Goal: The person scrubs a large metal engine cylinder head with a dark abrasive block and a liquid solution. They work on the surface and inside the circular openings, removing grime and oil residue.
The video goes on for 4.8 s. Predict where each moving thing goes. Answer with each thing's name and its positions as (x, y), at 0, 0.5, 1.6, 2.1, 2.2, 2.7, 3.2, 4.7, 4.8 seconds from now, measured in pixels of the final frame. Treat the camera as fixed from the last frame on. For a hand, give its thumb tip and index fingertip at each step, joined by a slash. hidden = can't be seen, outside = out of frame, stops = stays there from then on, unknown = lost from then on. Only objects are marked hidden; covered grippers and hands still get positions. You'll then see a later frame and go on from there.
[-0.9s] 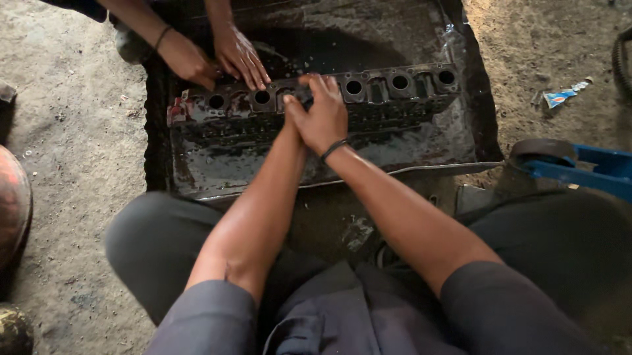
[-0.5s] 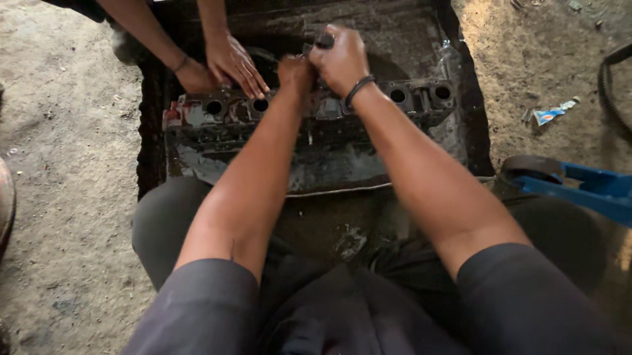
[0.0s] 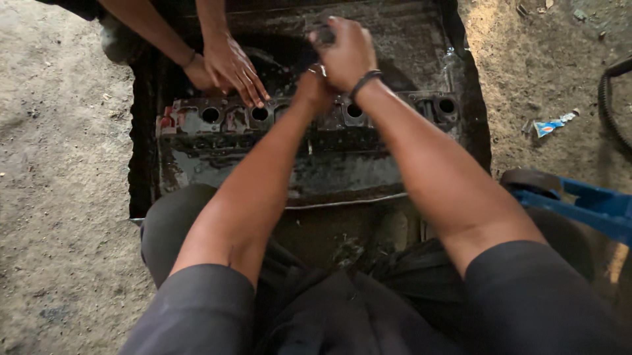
dark abrasive scrubbing block: (324, 35) (361, 61) (360, 168) (367, 167) (357, 173) (359, 172) (353, 182) (406, 44) (420, 35)
left hand: (338, 89)/(335, 68) (342, 92)/(336, 73) (325, 95)/(324, 87) (332, 91)/(327, 79) (331, 90)/(328, 82) (332, 92)/(327, 83) (334, 89)/(329, 78) (388, 72)/(381, 70) (401, 76)/(398, 69)
right hand: (312, 35)/(327, 24) (346, 59)/(360, 63) (345, 179)/(347, 166) (355, 175)/(363, 170) (349, 185)/(354, 173) (349, 173)/(352, 175) (353, 183)/(353, 178) (399, 49)/(398, 40) (410, 34)/(415, 27)

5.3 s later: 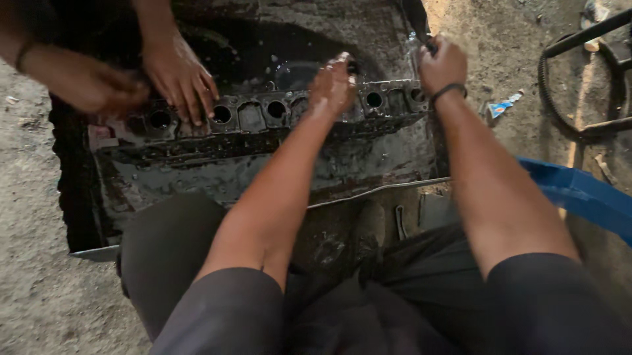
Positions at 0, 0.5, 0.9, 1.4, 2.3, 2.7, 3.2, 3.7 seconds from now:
dark abrasive scrubbing block: (431, 45) (386, 102) (393, 101) (396, 111) (400, 99) (396, 103) (383, 131) (347, 106)
left hand: (351, 77)/(345, 58) (294, 89)/(288, 77) (294, 93)/(285, 80) (297, 94)/(290, 83) (296, 93)/(286, 84) (300, 93)/(291, 86) (297, 90)/(288, 79) (295, 93)/(286, 85)
right hand: (422, 47)/(428, 45) (380, 113)/(387, 91) (386, 114)/(390, 109) (391, 123)/(394, 118) (378, 113)/(396, 92) (388, 121)/(391, 109) (376, 133)/(387, 128) (345, 120)/(354, 84)

